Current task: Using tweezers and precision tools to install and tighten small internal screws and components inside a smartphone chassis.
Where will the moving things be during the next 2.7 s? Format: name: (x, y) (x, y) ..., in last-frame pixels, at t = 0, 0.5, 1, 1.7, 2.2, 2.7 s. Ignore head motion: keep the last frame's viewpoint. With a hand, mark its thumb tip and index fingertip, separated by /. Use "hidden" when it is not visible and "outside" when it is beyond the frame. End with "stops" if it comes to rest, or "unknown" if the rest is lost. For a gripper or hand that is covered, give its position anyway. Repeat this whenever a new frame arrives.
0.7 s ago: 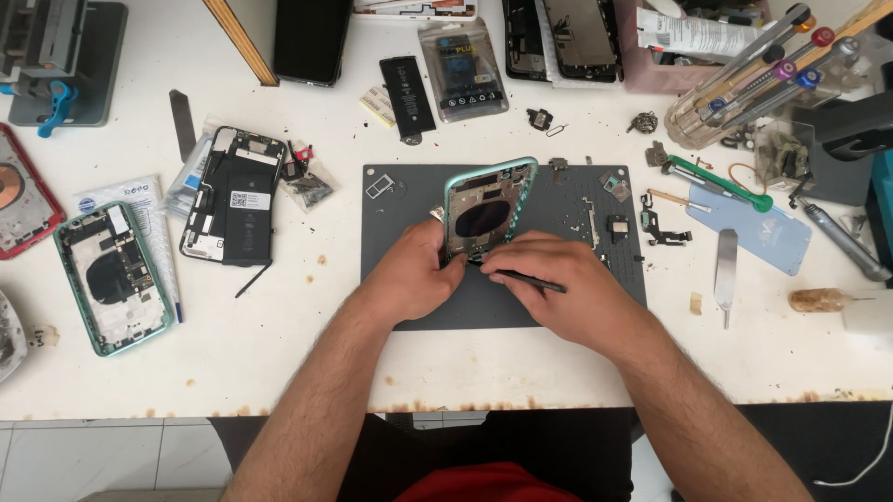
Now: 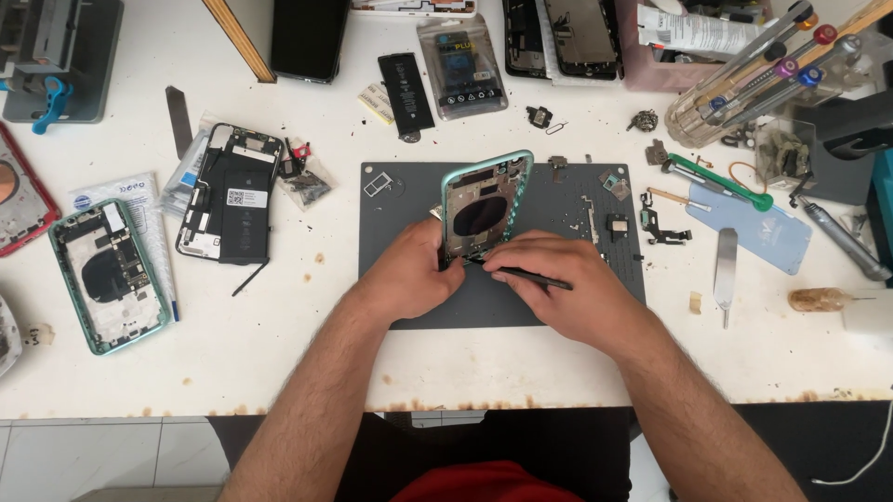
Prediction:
left hand: (450, 262)/(461, 252) (434, 268)/(442, 250) (444, 257)/(464, 240) (438, 258)/(452, 241) stops

